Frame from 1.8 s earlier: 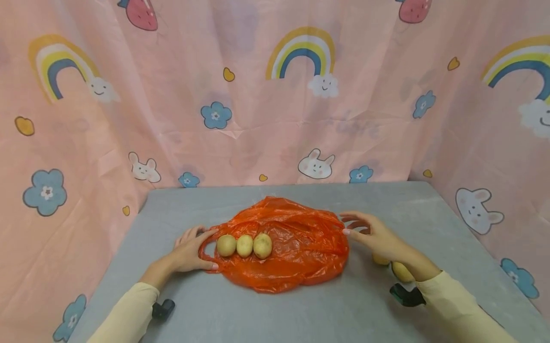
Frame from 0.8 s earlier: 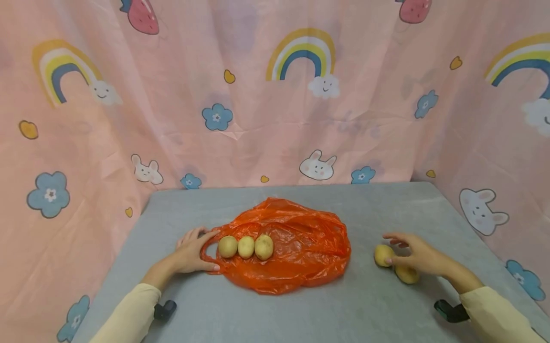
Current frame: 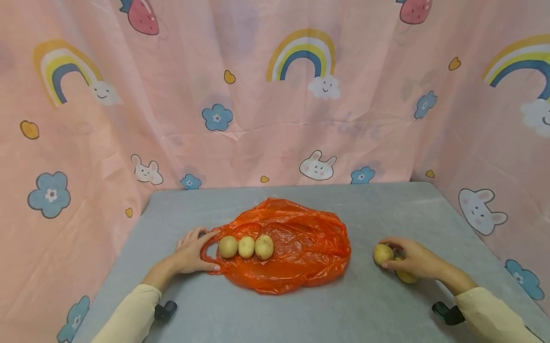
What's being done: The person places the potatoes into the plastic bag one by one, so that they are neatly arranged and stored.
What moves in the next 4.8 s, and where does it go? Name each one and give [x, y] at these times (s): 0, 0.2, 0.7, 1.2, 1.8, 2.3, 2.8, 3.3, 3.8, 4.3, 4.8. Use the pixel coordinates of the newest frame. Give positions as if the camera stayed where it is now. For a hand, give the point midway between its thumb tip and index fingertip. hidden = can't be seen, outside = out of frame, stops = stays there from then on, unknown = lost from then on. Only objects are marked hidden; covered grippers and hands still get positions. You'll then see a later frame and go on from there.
round yellow potato: [383, 254] [382, 254] [381, 252] [376, 239] [353, 231] [328, 235] [308, 237] [291, 244] [286, 246] stops
right hand: [385, 254] [384, 254] [381, 249] [376, 237] [355, 230] [332, 234] [312, 236] [295, 243] [291, 243] stops

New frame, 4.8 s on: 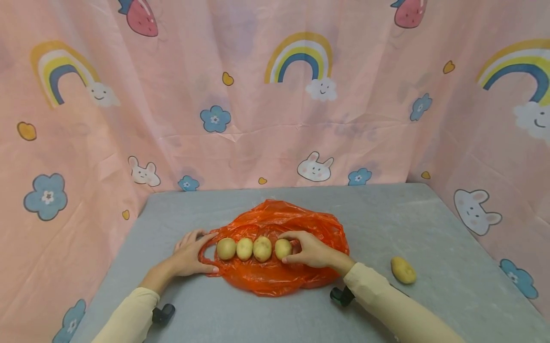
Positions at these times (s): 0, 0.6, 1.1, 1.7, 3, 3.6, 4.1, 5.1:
right hand: [286, 247] [289, 245] [288, 246] [290, 241] [356, 231] [388, 239] [401, 255] [403, 267]

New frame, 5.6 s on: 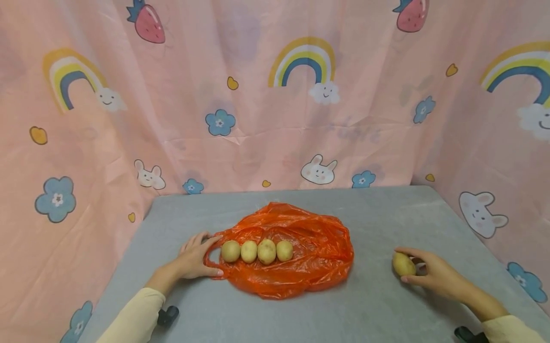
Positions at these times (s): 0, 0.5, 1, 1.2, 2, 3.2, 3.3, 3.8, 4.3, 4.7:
oval yellow potato: [404, 266] [396, 260] [386, 254] [380, 251] [339, 243] [305, 241] [306, 241] [305, 245] [303, 251] [302, 250]
right hand: [402, 263] [395, 258] [385, 251] [379, 248] [341, 241] [307, 237] [308, 238] [308, 244] [307, 251] [306, 250]

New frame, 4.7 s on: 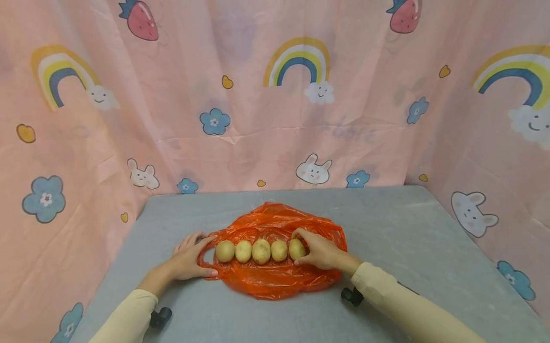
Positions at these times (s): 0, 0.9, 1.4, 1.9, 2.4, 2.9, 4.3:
left hand: [226, 252] [226, 252] [226, 252] [226, 251] [225, 252] [225, 251] [219, 238]
right hand: [300, 250] [298, 250] [298, 249] [301, 246] [307, 248] [310, 252] [317, 232]

